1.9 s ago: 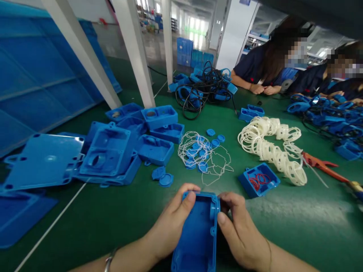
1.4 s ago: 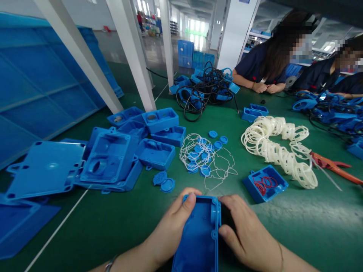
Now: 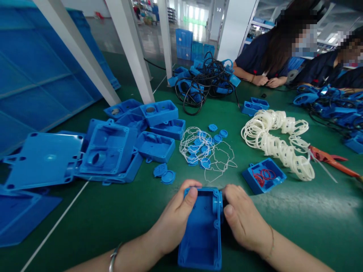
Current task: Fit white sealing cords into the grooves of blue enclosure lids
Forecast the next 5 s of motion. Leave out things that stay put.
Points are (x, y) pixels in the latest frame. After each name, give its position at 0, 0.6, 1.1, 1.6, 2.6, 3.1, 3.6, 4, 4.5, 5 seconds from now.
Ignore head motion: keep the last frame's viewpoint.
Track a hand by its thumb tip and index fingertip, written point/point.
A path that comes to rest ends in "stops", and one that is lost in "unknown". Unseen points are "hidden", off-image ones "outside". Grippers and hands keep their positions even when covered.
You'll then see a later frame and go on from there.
blue enclosure lid: (201, 228) (203, 233) (205, 231) (205, 220) (220, 220) (211, 236) (211, 236) (211, 236) (211, 236) (214, 239)
white sealing cord: hidden hidden hidden hidden hidden hidden (213, 169) (229, 168) (237, 239) (216, 254)
left hand: (195, 188)/(200, 189) (200, 195)/(204, 192) (201, 204)/(201, 193) (195, 185)/(199, 184) (192, 208)/(205, 198) (201, 193)/(199, 203) (192, 183)/(191, 194) (193, 188)/(194, 179) (239, 236)/(236, 234) (202, 238)/(203, 235)
right hand: (226, 209)/(222, 209) (225, 217)/(221, 213) (228, 213)/(220, 218) (232, 193)/(227, 208) (244, 221)/(238, 216) (228, 187)/(224, 184) (215, 151)/(219, 153) (250, 146)/(252, 153) (261, 245)/(251, 224) (236, 231)/(228, 232)

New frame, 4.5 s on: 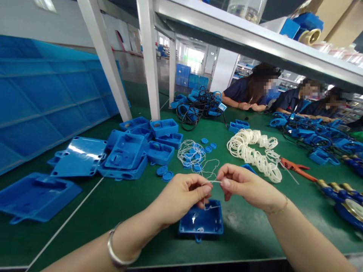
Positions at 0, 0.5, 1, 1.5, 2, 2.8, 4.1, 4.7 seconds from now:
white sealing cord: (212, 189) (203, 219) (202, 219) (202, 218) stops
left hand: (213, 187)/(212, 190) (194, 206)/(194, 208) (189, 200)/(189, 202) (188, 198)/(188, 199) (191, 208)/(193, 190) (189, 203)/(193, 194) (193, 199)/(189, 200) (195, 198)/(190, 200)
right hand: (221, 185)/(220, 183) (217, 206)/(212, 207) (211, 201)/(208, 203) (212, 204)/(205, 201) (211, 204)/(206, 201) (209, 203)/(204, 203) (217, 211)/(216, 194) (217, 202)/(215, 198)

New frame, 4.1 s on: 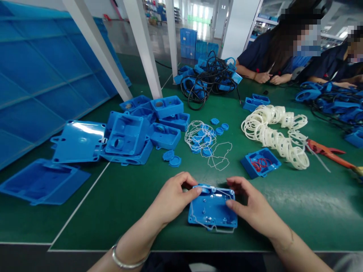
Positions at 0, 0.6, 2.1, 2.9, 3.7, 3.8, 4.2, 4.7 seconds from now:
left hand: (201, 188)/(196, 189) (202, 188)/(197, 188) (201, 187)/(196, 192) (200, 232)/(203, 223) (198, 227)/(202, 220) (198, 228)/(201, 219) (191, 231)/(198, 224) (190, 242)/(201, 226)
right hand: (228, 201)/(227, 182) (229, 192)/(225, 187) (219, 190)/(222, 192) (225, 230)/(222, 224) (222, 226)/(216, 221) (221, 226)/(216, 218) (220, 233)/(214, 225) (219, 242)/(213, 228)

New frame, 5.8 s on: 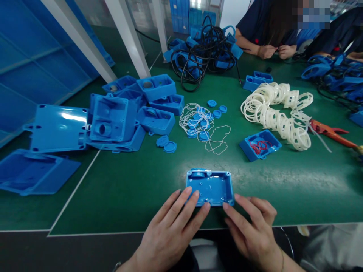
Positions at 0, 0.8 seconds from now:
left hand: (194, 223)/(209, 210) (183, 221)/(190, 202)
right hand: (230, 219)/(225, 208) (219, 229)/(214, 212)

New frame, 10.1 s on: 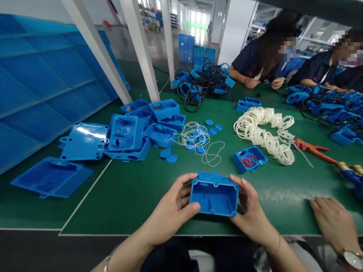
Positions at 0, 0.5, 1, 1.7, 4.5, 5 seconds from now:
left hand: (201, 205)/(196, 177) (196, 199)/(195, 185) (194, 188)/(190, 183) (207, 214)/(195, 180) unknown
right hand: (228, 210)/(242, 182) (240, 194)/(232, 182) (232, 206)/(231, 180) (222, 226)/(229, 179) unknown

